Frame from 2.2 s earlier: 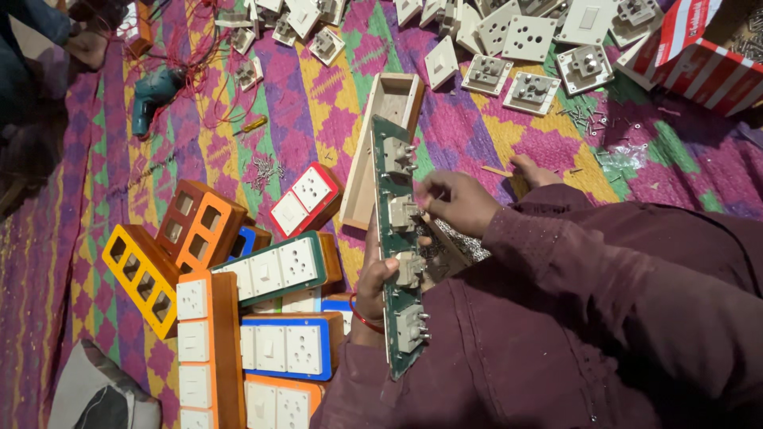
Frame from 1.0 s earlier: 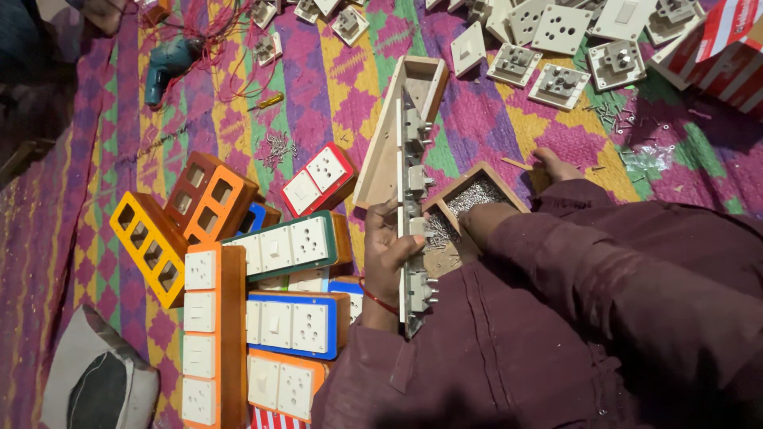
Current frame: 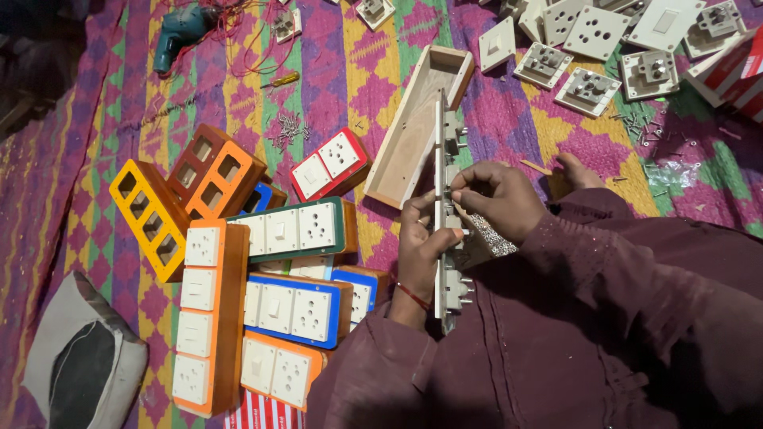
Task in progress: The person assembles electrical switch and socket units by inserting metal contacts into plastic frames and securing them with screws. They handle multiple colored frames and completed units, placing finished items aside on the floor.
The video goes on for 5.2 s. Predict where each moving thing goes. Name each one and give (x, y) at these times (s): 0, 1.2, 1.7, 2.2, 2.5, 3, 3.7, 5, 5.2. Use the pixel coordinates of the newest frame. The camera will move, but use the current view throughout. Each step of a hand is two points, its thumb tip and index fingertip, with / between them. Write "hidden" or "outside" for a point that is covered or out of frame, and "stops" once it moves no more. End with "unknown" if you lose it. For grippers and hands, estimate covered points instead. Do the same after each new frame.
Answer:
green switchboard panel with white switches and sockets: (447, 212) (449, 212) (449, 211) (448, 211) (448, 214) (473, 200) (433, 188) (444, 200) (444, 200)
left hand: (456, 231)/(437, 194) (454, 230)/(438, 194) (451, 229)/(436, 193) (449, 229)/(434, 192) (452, 232)/(437, 193) (472, 249)/(455, 192) (427, 237)/(422, 178) (439, 232)/(442, 188) (439, 235)/(442, 190)
right hand: (456, 197)/(455, 191) (455, 201)/(452, 188) (472, 190)/(453, 183) (479, 194)/(452, 177) (478, 173)/(462, 151) (476, 152)/(519, 114) (494, 227)/(487, 221) (463, 195)/(462, 191) (462, 194)/(463, 189)

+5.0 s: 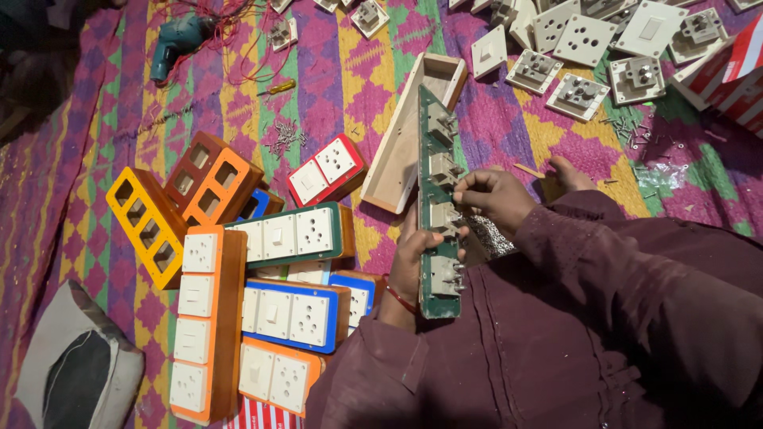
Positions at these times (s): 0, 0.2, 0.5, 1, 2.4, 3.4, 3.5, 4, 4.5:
green switchboard panel with white switches and sockets: (439, 203) (439, 203) (436, 204) (439, 203) (439, 200) (438, 202) (438, 200) (457, 192) (450, 163)
left hand: (434, 234)/(437, 191) (434, 236)/(437, 193) (432, 236)/(434, 192) (433, 239)/(434, 189) (434, 239)/(435, 189) (435, 240)/(435, 189) (435, 239)/(435, 188) (457, 230)/(450, 180) (448, 222)/(440, 176)
right hand: (458, 197)/(457, 194) (457, 197)/(458, 192) (454, 198)/(455, 197) (461, 190)/(461, 193) (459, 205)/(458, 207) (465, 201)/(461, 203) (466, 203)/(461, 201) (461, 160)/(478, 129) (472, 141)/(469, 130)

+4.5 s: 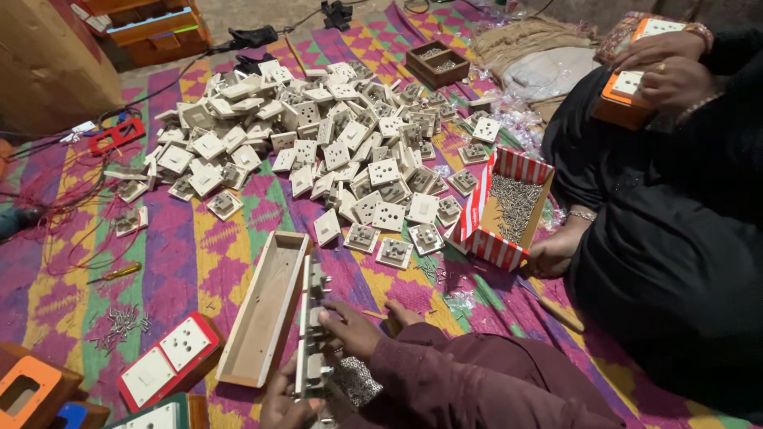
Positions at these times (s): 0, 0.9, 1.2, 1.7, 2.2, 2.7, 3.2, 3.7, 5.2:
green switchboard panel with white switches and sockets: (310, 340) (299, 363) (306, 363) (309, 365) (309, 365) (306, 366) (310, 363) (310, 367) (334, 337)
left hand: (313, 400)/(303, 353) (302, 402)/(288, 360) (312, 402)/(300, 356) (310, 403)/(300, 358) (314, 407)/(302, 358) (312, 405)/(300, 358) (314, 404)/(301, 358) (314, 405)/(303, 358) (336, 418)/(320, 357)
right hand: (326, 318)/(324, 308) (345, 365)/(343, 363) (321, 351)/(317, 348) (324, 358)/(321, 353) (321, 355)/(322, 355) (322, 357)/(321, 352) (320, 356)/(320, 351) (337, 353)/(319, 348) (335, 321)/(343, 303)

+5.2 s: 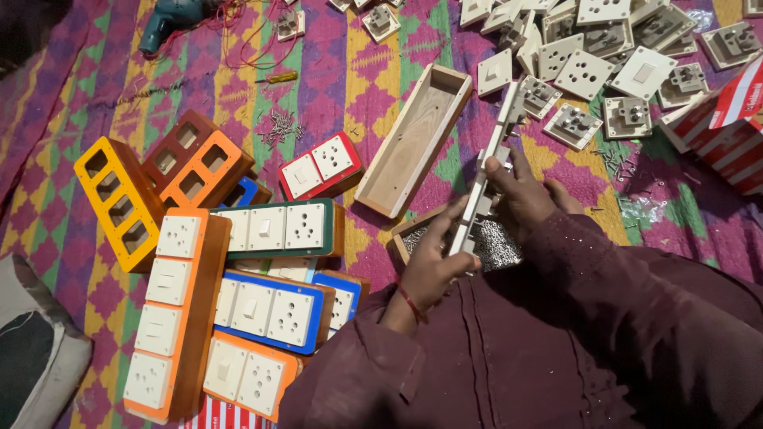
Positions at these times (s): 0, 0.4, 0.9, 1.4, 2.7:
green switchboard panel with white switches and sockets: (486, 181) (457, 169) (456, 179) (464, 175) (457, 181)
left hand: (474, 261)/(468, 197) (447, 240)/(438, 204) (447, 243)/(438, 205) (450, 242)/(443, 208) (445, 238)/(438, 208)
right hand: (492, 164)/(499, 147) (484, 240)/(468, 227) (473, 209)/(470, 209) (464, 209)/(462, 202) (485, 230)/(480, 227)

